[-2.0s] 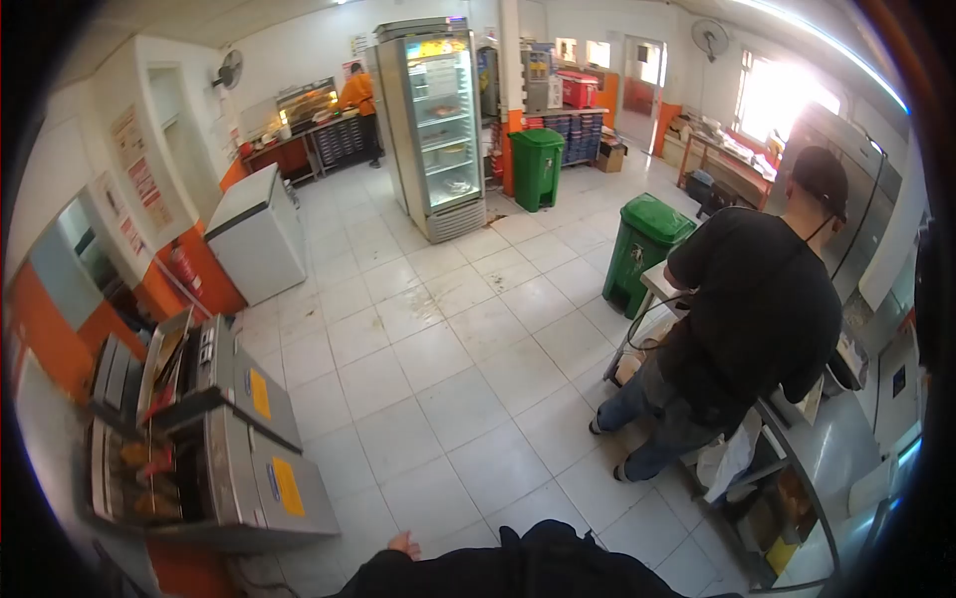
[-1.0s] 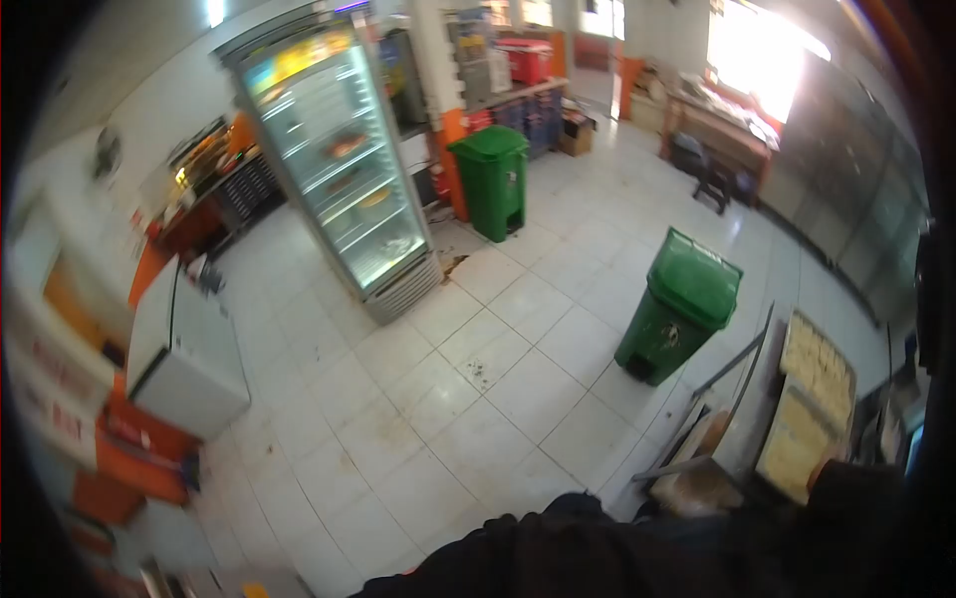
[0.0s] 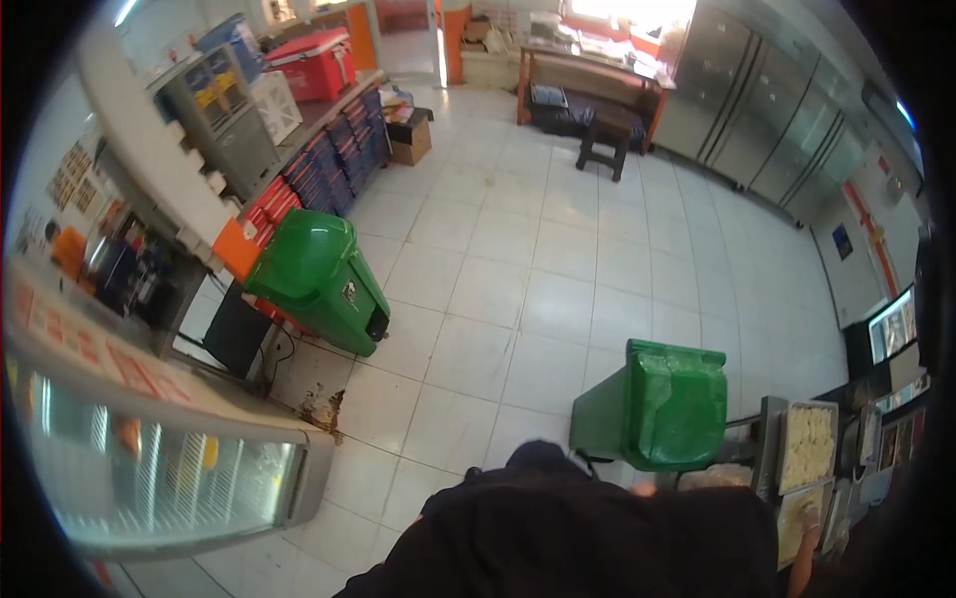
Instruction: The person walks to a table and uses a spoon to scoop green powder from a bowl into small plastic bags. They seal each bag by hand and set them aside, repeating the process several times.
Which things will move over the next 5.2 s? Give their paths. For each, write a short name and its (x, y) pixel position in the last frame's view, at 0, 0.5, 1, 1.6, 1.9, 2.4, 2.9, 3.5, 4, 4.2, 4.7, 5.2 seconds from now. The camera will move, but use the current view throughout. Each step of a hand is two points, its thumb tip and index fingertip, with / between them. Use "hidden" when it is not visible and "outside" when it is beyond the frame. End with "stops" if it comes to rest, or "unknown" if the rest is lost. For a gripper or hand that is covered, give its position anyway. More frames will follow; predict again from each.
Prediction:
bunch of small clear zip bags: hidden hidden hidden (450, 89) (477, 38) (503, 15) (494, 11) (519, 12) (525, 11) (526, 8) (554, 7) (555, 13)
left hand: (425, 446)/(423, 440) (437, 300)/(435, 302) (456, 182)/(455, 187) (455, 87)/(453, 92) (478, 36)/(479, 37) (503, 14)/(506, 16) (492, 12)/(496, 16) (519, 12)/(523, 13) (525, 10)/(523, 11) (526, 8)/(529, 8) (553, 8)/(552, 9) (560, 24)/(559, 26)
right hand: (621, 487)/(623, 487) (569, 323)/(574, 326) (554, 205)/(555, 208) (543, 98)/(543, 100) (489, 27)/(488, 28) (506, 15)/(507, 16) (498, 9)/(497, 10) (528, 9)/(529, 9) (540, 10)/(542, 9) (541, 8)/(544, 7) (559, 7)/(558, 7) (567, 33)/(568, 37)

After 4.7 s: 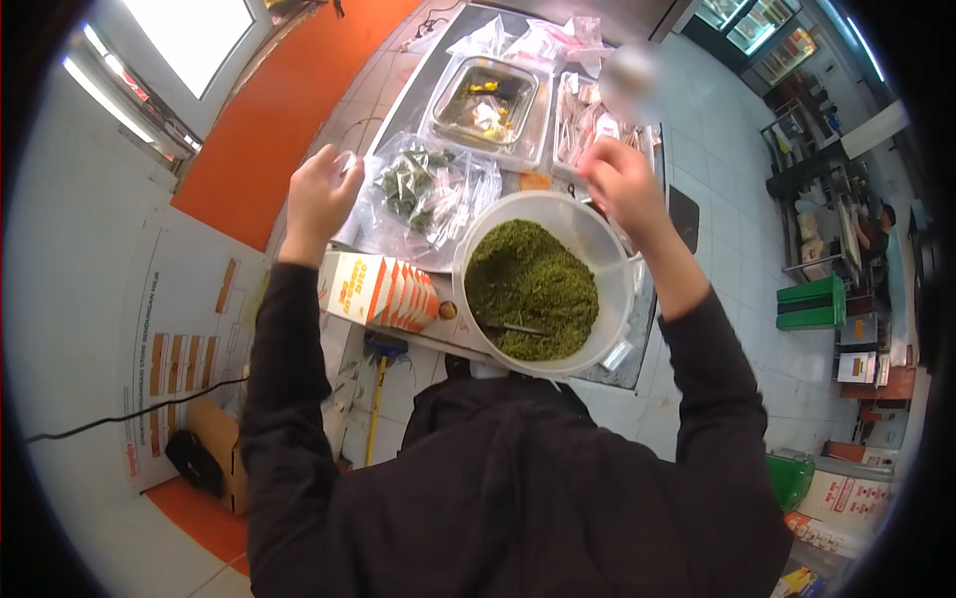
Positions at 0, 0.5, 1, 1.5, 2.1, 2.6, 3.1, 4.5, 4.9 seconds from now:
bunch of small clear zip bags: (344, 164) (332, 171) (324, 175) (423, 269) (490, 347) (494, 318) hidden (432, 324) (477, 309)
small clear zip bag: hidden hidden hidden (529, 221) (533, 261) (523, 303) (524, 284) (464, 316) (518, 300)
metal spoon: (515, 329) (515, 329) (515, 329) (515, 329) (515, 329) hidden hidden (520, 313) (537, 329)
left hand: (363, 169)/(341, 179) (355, 177)/(352, 184) (338, 170)/(323, 178) (431, 213)/(432, 188) (515, 271)/(515, 293) (536, 324)/(527, 330) (519, 301)/(495, 314) (481, 351)/(468, 269) (525, 336)/(516, 260)
right hand: (581, 169)/(581, 173) (495, 185)/(494, 185) (521, 177)/(518, 175) (558, 203)/(556, 182) (558, 308)/(552, 286) (533, 344)/(540, 322) (553, 296)/(561, 298) (538, 308)/(538, 308) (558, 327)/(545, 330)

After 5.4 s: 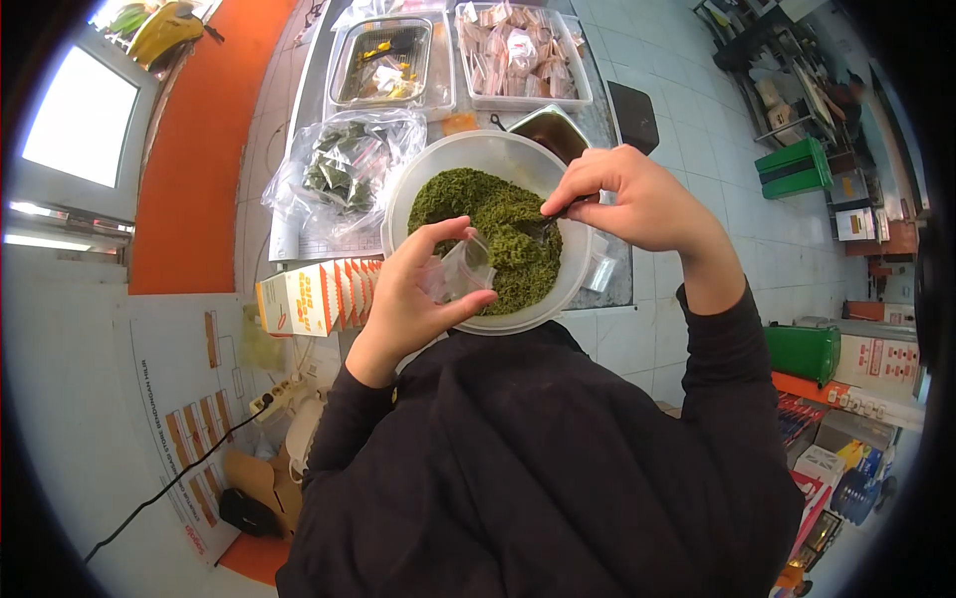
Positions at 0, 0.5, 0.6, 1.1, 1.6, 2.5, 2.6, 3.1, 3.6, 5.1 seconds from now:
bunch of small clear zip bags: (435, 280) (438, 278) (452, 280) (427, 285) (439, 313) (510, 244) (555, 263) (550, 328) (537, 309) (456, 312)
small clear zip bag: (468, 266) (477, 267) (494, 268) (491, 286) (484, 305) hidden hidden hidden hidden hidden
small clear zip bag: hidden hidden hidden hidden hidden hidden (580, 258) (617, 270) (577, 273) (475, 279)
metal spoon: (544, 223) (490, 261) (490, 269) hidden hidden (558, 266) stops
left hand: (488, 293)/(466, 218) (495, 290)/(455, 220) (510, 293)/(473, 217) (468, 267)/(469, 270) (481, 307)/(476, 304) (449, 178)/(476, 203) (516, 205)/(515, 222) (590, 281)/(587, 277) (574, 272)/(566, 280) (496, 298)/(466, 237)
right hand: (575, 221)/(551, 216) (529, 291)/(520, 242) (503, 305)/(503, 258) (521, 284)/(528, 278) (496, 310)/(500, 306) (557, 270)/(559, 243) (569, 278)/(565, 245) (636, 260)/(618, 235) (628, 226)/(635, 190) (538, 251)/(532, 243)

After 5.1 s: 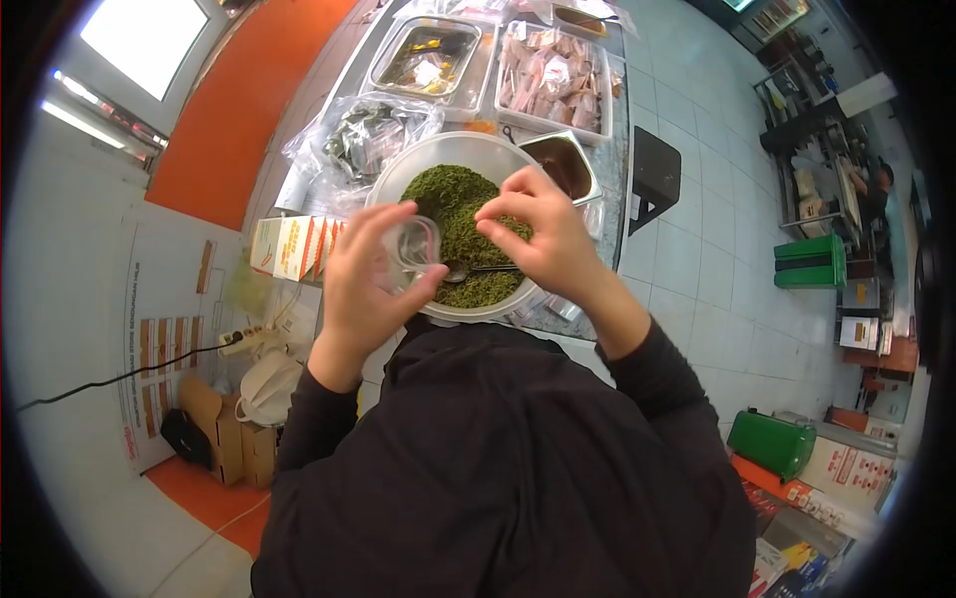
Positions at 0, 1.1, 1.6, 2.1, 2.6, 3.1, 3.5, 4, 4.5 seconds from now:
bunch of small clear zip bags: (391, 269) (379, 261) (393, 265) (412, 270) (415, 265) (420, 274) (401, 273) (385, 242) (357, 182)
small clear zip bag: (415, 245) (409, 233) (425, 235) (437, 255) (451, 238) (478, 273) (465, 283) (455, 250) hidden
metal spoon: (478, 271) (466, 241) (476, 229) (490, 211) (498, 244) (454, 283) stops
left hand: (433, 269)/(415, 205) (426, 259)/(401, 197) (437, 261)/(415, 204) (453, 280)/(439, 209) (474, 271)/(436, 207) (461, 250)/(465, 251) (443, 258)/(445, 263) (424, 212)/(417, 214) (353, 130)/(360, 128)
right hand: (486, 240)/(483, 233) (492, 239)/(479, 245) (472, 274)/(477, 273) (525, 212)/(507, 204) (522, 250)/(517, 232) (493, 256)/(490, 256) (494, 271)/(495, 271) (492, 260)/(492, 262) (496, 251)/(502, 245)

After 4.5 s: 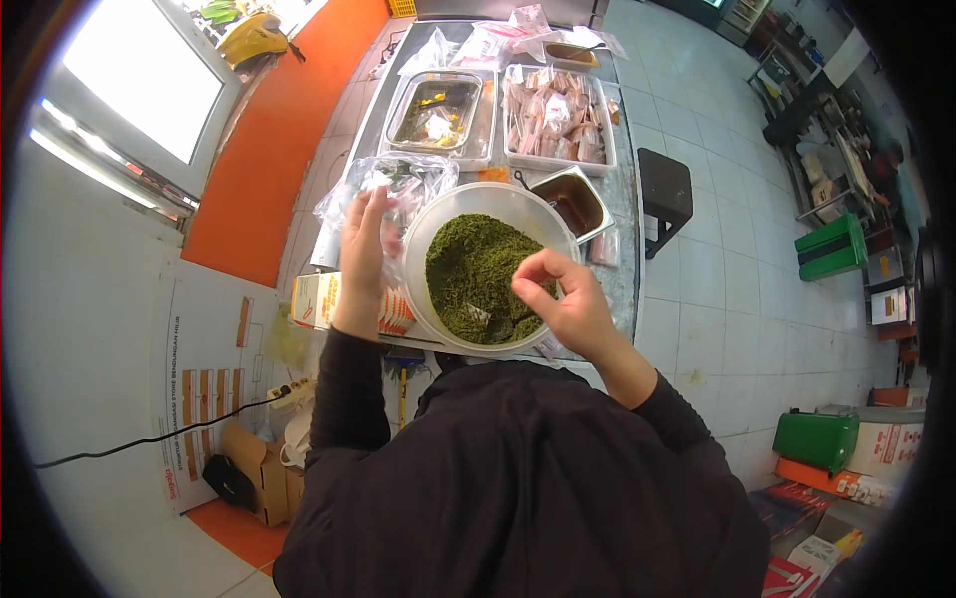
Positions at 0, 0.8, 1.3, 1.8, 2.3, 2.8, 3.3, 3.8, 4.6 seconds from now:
bunch of small clear zip bags: (388, 239) (488, 290) (472, 286) (493, 306) (502, 314) (496, 322) (408, 304) (400, 303) (431, 308)
small clear zip bag: hidden hidden (525, 276) (526, 305) (531, 302) (517, 292) (433, 284) (422, 283) (454, 294)
metal spoon: (485, 317) (485, 317) (485, 317) (485, 317) (485, 317) (485, 317) (485, 317) (460, 311) (513, 263)
left hand: (380, 194)/(385, 190) (500, 280)/(494, 262) (489, 288)/(491, 275) (528, 298)/(518, 309) (528, 299)/(512, 309) (533, 319)/(520, 262) (449, 302)/(423, 259) (437, 303)/(411, 264) (471, 314)/(447, 265)
right hand: (515, 288)/(520, 283) (526, 248)/(533, 252) (539, 287)/(534, 265) (522, 330)/(538, 305) (547, 298)/(554, 298) (516, 301)/(517, 272) (521, 297)/(522, 290) (488, 308)/(491, 308) (544, 251)/(534, 250)

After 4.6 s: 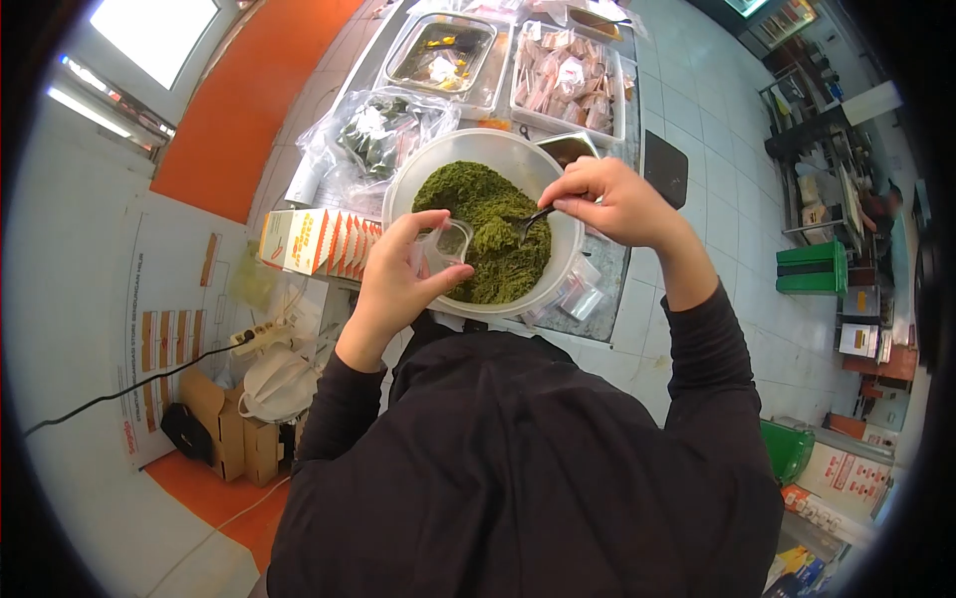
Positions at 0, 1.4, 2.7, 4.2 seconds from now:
bunch of small clear zip bags: (421, 259) (460, 238) (452, 242) (481, 272)
small clear zip bag: (450, 245) (514, 257) hidden hidden
small clear zip bag: hidden hidden (511, 194) (506, 234)
metal spoon: (532, 220) hidden (519, 273) hidden
left hand: (465, 270)/(446, 212) (498, 231)/(496, 232) (454, 209)/(455, 182) (523, 256)/(516, 217)
right hand: (558, 212)/(546, 209) (519, 239)/(522, 240) (540, 209)/(542, 214) (518, 241)/(515, 222)

